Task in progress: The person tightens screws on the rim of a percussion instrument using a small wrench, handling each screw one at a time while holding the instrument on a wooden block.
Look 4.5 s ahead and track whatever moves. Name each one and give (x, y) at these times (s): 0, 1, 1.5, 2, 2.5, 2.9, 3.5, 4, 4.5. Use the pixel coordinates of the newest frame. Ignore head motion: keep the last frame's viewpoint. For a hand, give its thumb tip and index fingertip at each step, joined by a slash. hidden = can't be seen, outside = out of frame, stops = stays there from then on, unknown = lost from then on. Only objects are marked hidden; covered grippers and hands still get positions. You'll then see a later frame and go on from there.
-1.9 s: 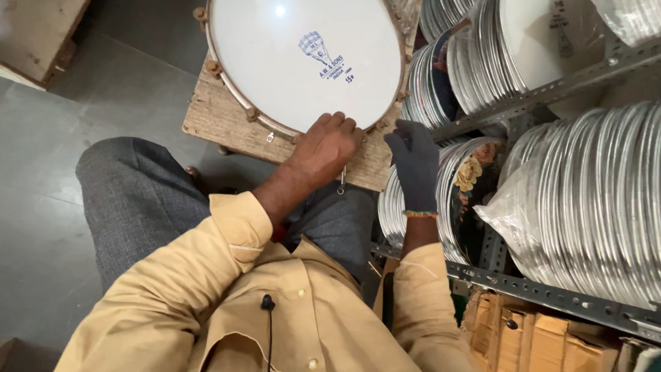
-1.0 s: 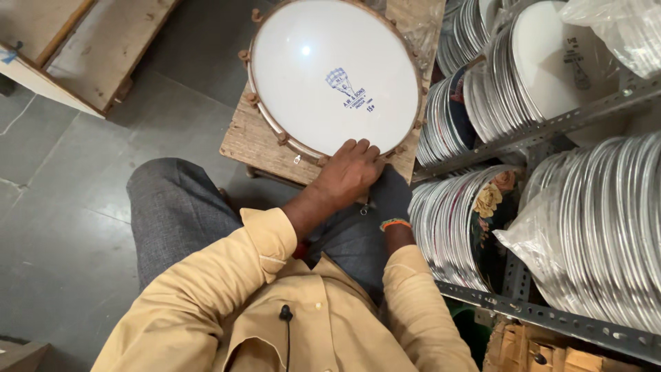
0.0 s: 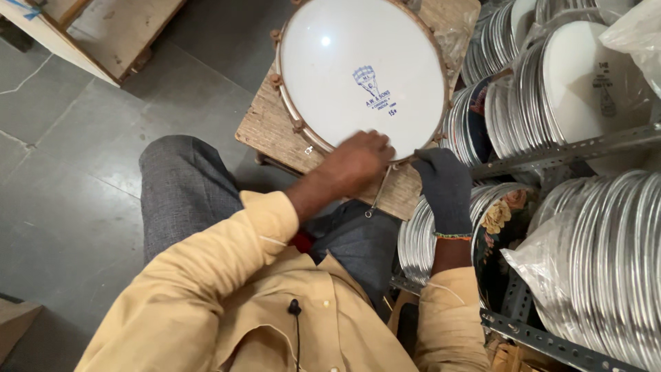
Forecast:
metal ring wrench: (379, 190) (379, 190) (379, 190) (379, 190) (420, 181) (456, 173) (444, 163) (444, 154) (430, 176)
white drum with copper rim: (362, 74) (376, 86) stops
copper tension screw: hidden (407, 163) (404, 161) (408, 157) (408, 157) (408, 157) (408, 157) (410, 156) (410, 150)
left hand: (380, 171)/(385, 156) (361, 154)/(361, 152) (358, 155)/(359, 152) (358, 151)/(358, 149) (355, 158)/(360, 148) (379, 160)/(385, 145) (400, 157)/(402, 149) (402, 165)/(402, 148) (401, 153)/(402, 145)
right hand: (415, 162)/(419, 152) (410, 166)/(415, 160) (412, 165)/(415, 154) (419, 168)/(421, 162) (389, 171)/(394, 170) (453, 182)/(443, 178) (441, 168)/(442, 178) (450, 160)/(441, 157) (447, 225)/(450, 212)

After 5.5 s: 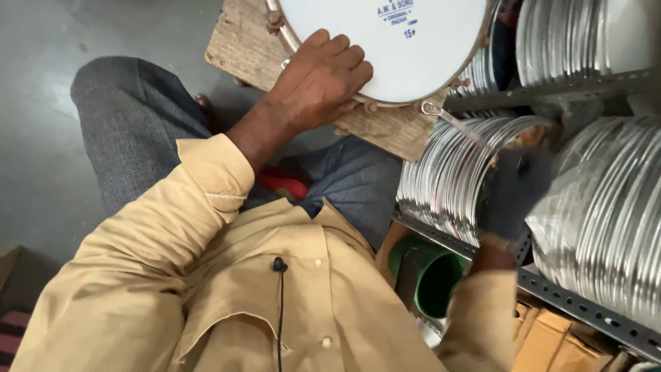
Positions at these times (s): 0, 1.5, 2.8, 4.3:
metal ring wrench: (467, 131) (345, 83) hidden (466, 180)
white drum with copper rim: (384, 12) (367, 1) (359, 19) (403, 26)
left hand: (352, 97)/(359, 74) (346, 100)/(353, 83) (348, 106)/(354, 90) (400, 138)/(401, 125)
right hand: (511, 151)/(511, 161) (327, 86)/(335, 75) unknown

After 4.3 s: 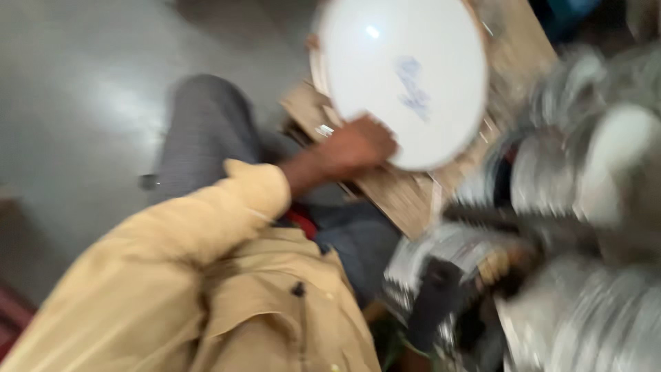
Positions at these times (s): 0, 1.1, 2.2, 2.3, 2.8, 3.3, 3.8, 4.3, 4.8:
metal ring wrench: (436, 212) (399, 191) (381, 180) (372, 188) (378, 174) (379, 158) (367, 163) (371, 158) (412, 150)
white drum with copper rim: (403, 74) (342, 40) (346, 22) (356, 27) (366, 36) (357, 23) (364, 35) (357, 33) (360, 31)
copper tension screw: hidden (390, 141) (366, 147) (362, 149) (369, 145) (368, 136) (374, 137) (380, 138) (387, 139)
left hand: (384, 168)/(386, 158) (330, 124)/(331, 118) (310, 124)/(316, 113) (306, 124)/(313, 108) (309, 110)/(316, 96) (346, 131)/(353, 116) (346, 125)/(347, 122) (349, 125)/(350, 118) (352, 128)/(354, 117)
right hand: (427, 259)/(431, 251) (400, 226)/(402, 224) (402, 217)/(400, 211) (385, 224)/(384, 216) (383, 195)/(383, 189) (380, 177)/(378, 175) (376, 168)/(375, 179) (371, 171)/(370, 176) (417, 160)/(410, 162)

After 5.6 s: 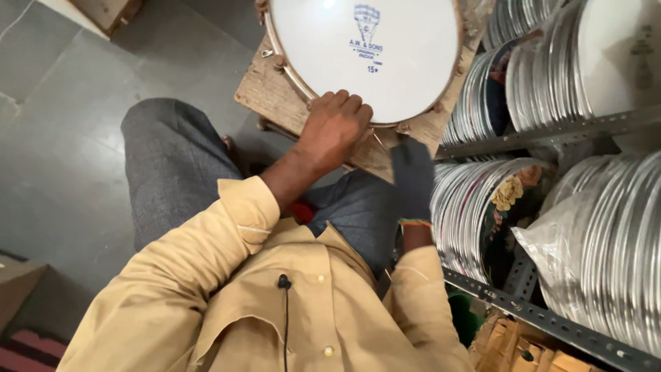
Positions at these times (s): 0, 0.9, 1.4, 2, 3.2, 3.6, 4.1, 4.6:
left hand: (368, 134)/(362, 121) (359, 114)/(352, 105) (357, 122)/(353, 108) (353, 118)/(351, 110) (347, 116)/(348, 109) stops
right hand: (396, 152)/(401, 142) (414, 133)/(417, 120) (416, 132)/(417, 116) (412, 124)/(414, 126) (406, 124)/(418, 128) (404, 128)/(411, 125) (402, 132)/(410, 121) (405, 128)/(415, 128)

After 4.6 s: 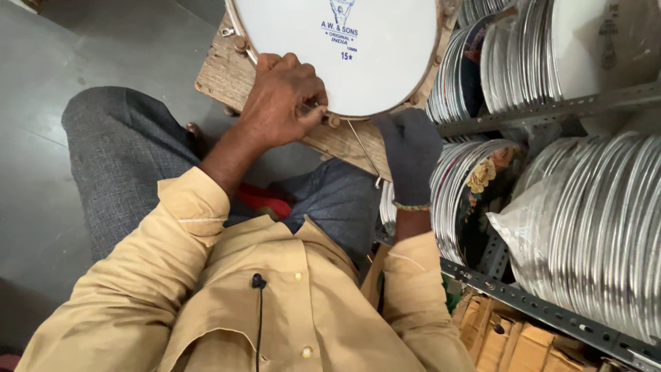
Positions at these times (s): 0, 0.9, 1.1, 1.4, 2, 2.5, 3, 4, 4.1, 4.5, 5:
right hand: (380, 121)/(390, 121) (381, 121)/(390, 120) (381, 123)/(387, 121) (382, 125)/(389, 116) (392, 114)/(391, 117) (379, 121)/(387, 116) (378, 128)/(385, 123) (378, 120)/(387, 122) (382, 121)/(388, 118) (413, 113)/(412, 113) (411, 104)/(417, 94)

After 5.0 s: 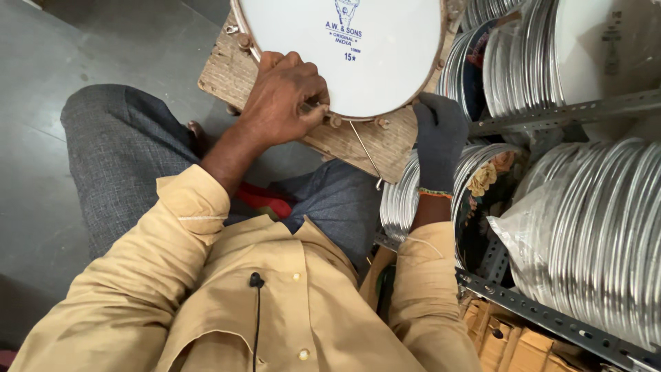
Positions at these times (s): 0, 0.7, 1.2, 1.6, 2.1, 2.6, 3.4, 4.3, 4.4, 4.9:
metal ring wrench: (366, 152) (362, 147) (386, 148) (412, 150) (410, 130) (395, 145) (404, 148) (390, 159) (359, 177) (405, 149)
left hand: (321, 109)/(318, 101) (343, 130)/(339, 113) (341, 126)/(338, 115) (342, 124)/(339, 113) (343, 122)/(339, 110) (340, 125)/(340, 111) (336, 113)/(339, 104) (340, 114)/(340, 110) stops
right hand: (418, 105)/(424, 95) (363, 159)/(371, 148) (370, 153)/(374, 150) (417, 154)/(413, 154) (417, 126)/(415, 127) (392, 150)/(383, 156) (407, 150)/(401, 150) (384, 148)/(376, 156) (372, 149)/(361, 149) (409, 146)/(403, 149)

